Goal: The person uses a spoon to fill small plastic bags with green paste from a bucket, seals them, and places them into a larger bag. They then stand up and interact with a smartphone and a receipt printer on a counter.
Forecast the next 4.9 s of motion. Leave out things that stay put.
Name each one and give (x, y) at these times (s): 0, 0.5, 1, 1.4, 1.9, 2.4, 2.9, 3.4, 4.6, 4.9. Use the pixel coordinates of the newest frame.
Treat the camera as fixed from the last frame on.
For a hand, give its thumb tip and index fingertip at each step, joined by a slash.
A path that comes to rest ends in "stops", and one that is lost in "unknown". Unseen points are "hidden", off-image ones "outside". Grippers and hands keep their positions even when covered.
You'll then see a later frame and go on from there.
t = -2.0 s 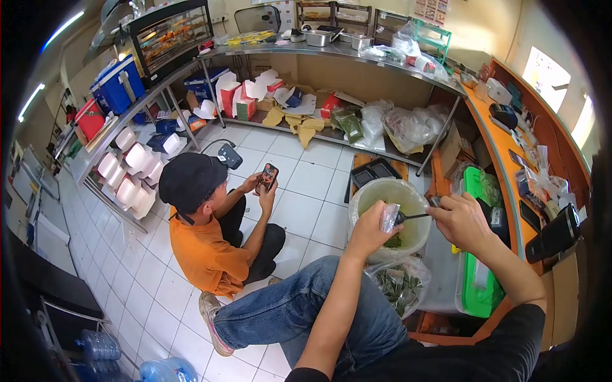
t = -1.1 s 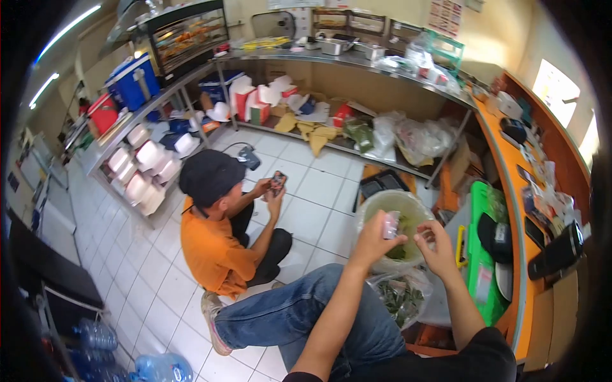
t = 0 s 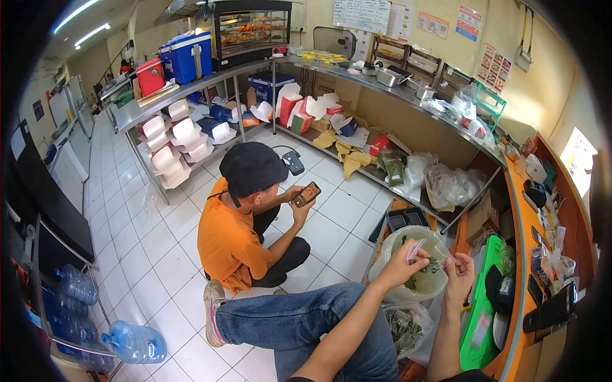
small clear zip bag: (437, 257) (427, 263) (430, 268) (427, 272) (425, 271) (426, 273) (424, 271) (425, 270) (425, 325) (408, 321)
left hand: (429, 262)/(423, 252) (425, 255)/(418, 250) (427, 261)/(421, 254) (427, 265)/(418, 259) (426, 263)/(420, 258) (428, 265)/(421, 261) (427, 263)/(419, 256) (426, 264)/(419, 257) (414, 243)/(418, 252) (418, 249)/(420, 250)
right hand: (449, 260)/(456, 255) (437, 263)/(440, 261) (440, 264)/(440, 265) (435, 266)/(435, 266) (432, 267)/(432, 264) (430, 268)/(430, 268) (429, 268)/(431, 269) (428, 267)/(429, 267) (425, 325)/(426, 319) (408, 322)/(416, 312)

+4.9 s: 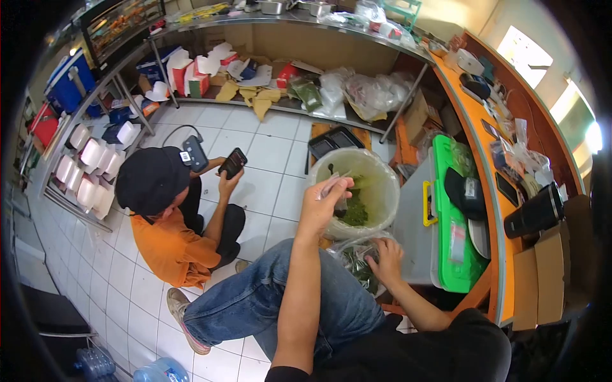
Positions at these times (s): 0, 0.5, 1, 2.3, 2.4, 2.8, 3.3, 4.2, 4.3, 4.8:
bunch of small empty plastic bags: (329, 185) (354, 205) (339, 194) (337, 194) (337, 194) (338, 193) (349, 193) (337, 194) (338, 198) (350, 207)
small clear zip bag: hidden hidden (377, 202) (358, 207) (358, 206) (362, 206) (362, 199) (364, 218) (361, 217) (372, 213)
left hand: (345, 181)/(349, 180) (370, 207)/(363, 204) (368, 200)/(350, 194) (359, 199)/(342, 196) (360, 201)/(342, 197) (361, 199)/(343, 196) (357, 192)/(347, 188) (367, 204)/(352, 199) (369, 205)/(352, 200) (375, 218)/(354, 208)
right hand: (371, 257)/(376, 243) (370, 203)/(371, 196) (388, 195)/(388, 185) (361, 197)/(363, 194) (363, 196)/(364, 194) (366, 195)/(367, 199) (368, 198)/(372, 194) (371, 236)/(371, 230) (373, 231)/(372, 224) (393, 231)/(372, 218)

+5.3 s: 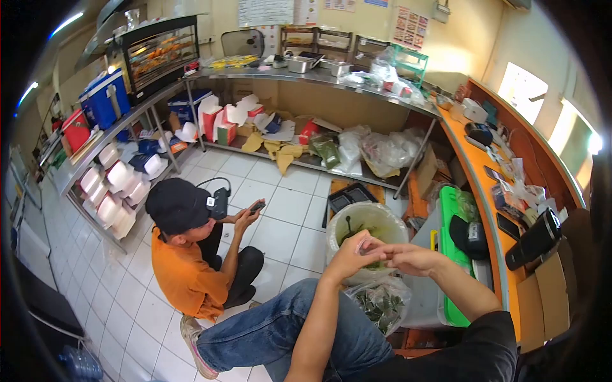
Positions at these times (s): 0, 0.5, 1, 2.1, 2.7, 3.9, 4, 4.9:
black spoon: (349, 226) (349, 226) (349, 226) (351, 221) (361, 237) (364, 258) (369, 258) (391, 249)
bunch of small empty plastic bags: (365, 246) (373, 252) (370, 249) (320, 225) (325, 223) stops
small clear zip bag: (380, 257) (380, 255) (380, 254) (303, 235) (308, 232) stops
left hand: (384, 256)/(368, 249) (380, 262)/(374, 249) (386, 256)/(371, 250) (306, 220)/(312, 214) (312, 217)/(315, 215) (313, 217)/(312, 225) (313, 218)/(312, 224) (319, 218)/(314, 225)
right hand: (392, 266)/(370, 251) (377, 277)/(364, 266) (389, 273)/(374, 259) (355, 242)/(356, 239) (370, 240)/(371, 239) (357, 255)/(353, 259) (363, 254)/(358, 259) (399, 254)/(391, 256)

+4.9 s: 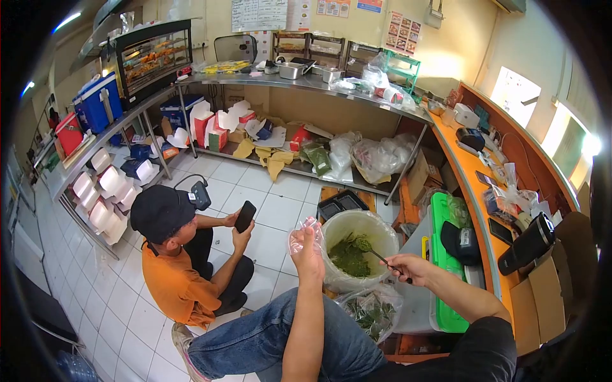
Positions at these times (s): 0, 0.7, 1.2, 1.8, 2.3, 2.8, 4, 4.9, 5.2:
black spoon: (381, 258) (381, 259) (382, 259) (381, 260) (397, 247) (383, 250) (389, 235) hidden hidden
bunch of small empty plastic bags: (312, 230) (313, 231) (314, 228) (317, 228) (346, 247) (354, 253) (344, 243) stops
small clear zip bag: (297, 242) (297, 242) (299, 241) (303, 240) (354, 246) (362, 252) (353, 245) (358, 240) (361, 246)
left hand: (308, 228)/(303, 235) (310, 227)/(304, 233) (315, 228)/(306, 238) (320, 228)/(311, 238) (362, 255)/(353, 235) (368, 261)/(364, 241) (361, 251)/(347, 241) (366, 247)/(347, 237) (357, 240)/(341, 246)
right hand: (389, 263)/(382, 264) (391, 264)/(384, 266) (393, 264)/(387, 265) (392, 266)/(388, 267) (411, 252)/(407, 253) (401, 251)/(396, 253) (409, 238)/(409, 236) (372, 238)/(373, 239) (370, 240)/(371, 242)

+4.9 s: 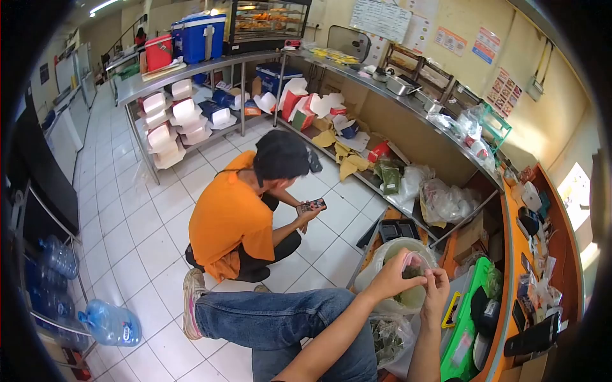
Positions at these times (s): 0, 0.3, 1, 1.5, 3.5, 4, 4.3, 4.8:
bunch of small empty plastic bags: (407, 261) (403, 262) hidden hidden (409, 272) (240, 349) hidden hidden
small clear zip bag: (417, 268) (417, 275) (416, 281) hidden (423, 287) (317, 336) (253, 351) (252, 350)
left hand: (422, 277)/(410, 262) (417, 268)/(402, 267) (419, 273)/(411, 266) (417, 271)/(418, 267) (425, 274)/(423, 269) (258, 357)/(259, 338) (241, 364)/(239, 357) (249, 364)/(243, 352)
right hand: (429, 272)/(428, 273) (426, 273)/(426, 275) (429, 275)/(426, 271) (420, 257)/(420, 252) (416, 311)/(412, 296) (258, 356)/(252, 338) (273, 349)/(272, 344) (268, 354)/(271, 352)

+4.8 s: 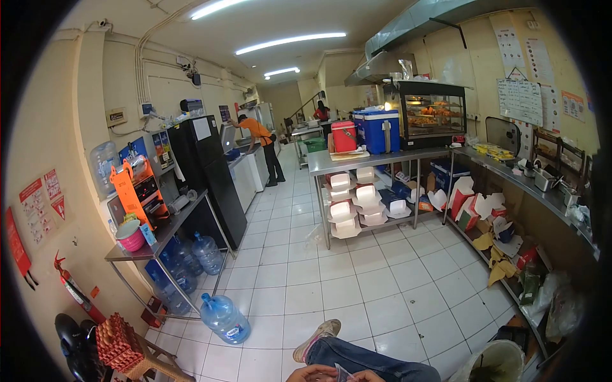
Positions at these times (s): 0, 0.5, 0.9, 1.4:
right hand: outside outside (362, 375)/(372, 367) outside/(340, 381)

